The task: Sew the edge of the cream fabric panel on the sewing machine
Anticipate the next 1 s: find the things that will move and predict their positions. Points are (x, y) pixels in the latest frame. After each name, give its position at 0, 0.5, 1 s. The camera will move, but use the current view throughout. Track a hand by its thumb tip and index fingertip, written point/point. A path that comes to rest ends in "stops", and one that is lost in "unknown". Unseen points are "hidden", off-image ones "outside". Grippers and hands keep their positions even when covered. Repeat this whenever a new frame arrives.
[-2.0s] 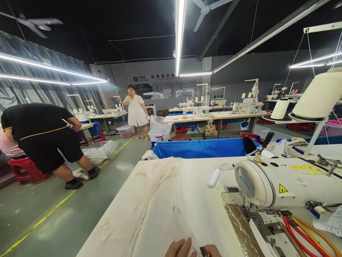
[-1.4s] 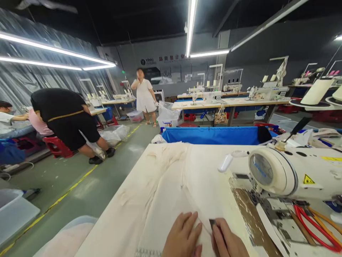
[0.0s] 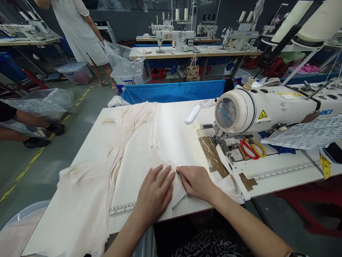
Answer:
left hand: (170, 184)/(175, 173) (173, 189)/(181, 177) (175, 191)/(182, 179)
right hand: (183, 176)/(177, 173) (187, 177)/(184, 177) (186, 175)/(181, 175)

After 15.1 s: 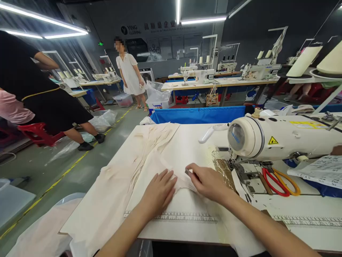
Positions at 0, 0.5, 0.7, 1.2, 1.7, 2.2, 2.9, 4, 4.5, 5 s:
cream fabric panel: (181, 179) (179, 179) (178, 180) (179, 182) (180, 181) (179, 180) (179, 180) (181, 180) (185, 183) (186, 184)
small dark thread snips: (188, 173) (182, 172) (180, 174) (180, 175) (182, 174) (180, 174) (180, 174) (184, 172) (186, 177) (188, 180)
left hand: (173, 189)/(177, 180) (171, 187)/(177, 177) (171, 187)/(178, 177) (174, 187)/(179, 178) (173, 187)/(180, 178) (173, 187)/(180, 178) (172, 188)/(179, 178) (173, 188)/(180, 178) (176, 191)/(184, 181) (177, 191)/(184, 182)
right hand: (190, 174)/(186, 172) (184, 174)/(181, 171) (183, 176)/(179, 174) (184, 179)/(182, 180) (185, 175)/(181, 175) (183, 175)/(179, 176) (184, 174)/(181, 177) (186, 172)/(184, 175) (188, 178)/(185, 178) (192, 184)/(190, 185)

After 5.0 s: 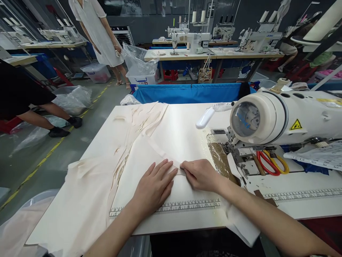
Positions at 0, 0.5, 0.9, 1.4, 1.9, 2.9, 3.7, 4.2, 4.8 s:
small dark thread snips: (182, 167) (188, 168) (186, 168) (189, 171) (183, 165) (185, 167) (185, 167) (181, 164) (186, 168)
right hand: (187, 171)/(185, 172) (190, 170)/(187, 170) (188, 171)/(185, 171) (192, 173)/(194, 177) (186, 166)/(183, 167) (189, 168)/(186, 168) (190, 172)/(189, 173) (184, 166)/(180, 166) (192, 170)/(191, 173)

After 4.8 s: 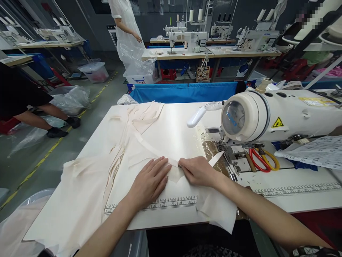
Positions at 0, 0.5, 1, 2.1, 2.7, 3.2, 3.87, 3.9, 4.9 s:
cream fabric panel: (177, 173) (176, 172) (183, 175) (187, 176) (187, 177) (192, 177) (192, 176) (192, 176) (197, 174)
small dark thread snips: (180, 165) (176, 161) (180, 159) (183, 162) (181, 164) (189, 161) (186, 162) (187, 162) (193, 158)
left hand: (166, 176)/(173, 165) (167, 178)/(175, 165) (176, 183)/(177, 169) (181, 181)/(183, 168) (182, 182)/(183, 168) (186, 177)/(187, 166) (188, 180)/(189, 166) (188, 180)/(189, 166) (195, 176)/(195, 163)
right hand: (185, 167)/(184, 170) (180, 166)/(179, 168) (181, 159)/(178, 159) (186, 163)/(183, 164) (187, 165)/(185, 167) (191, 163)/(190, 163) (191, 163)/(190, 165) (192, 164)/(191, 165) (196, 159)/(192, 160)

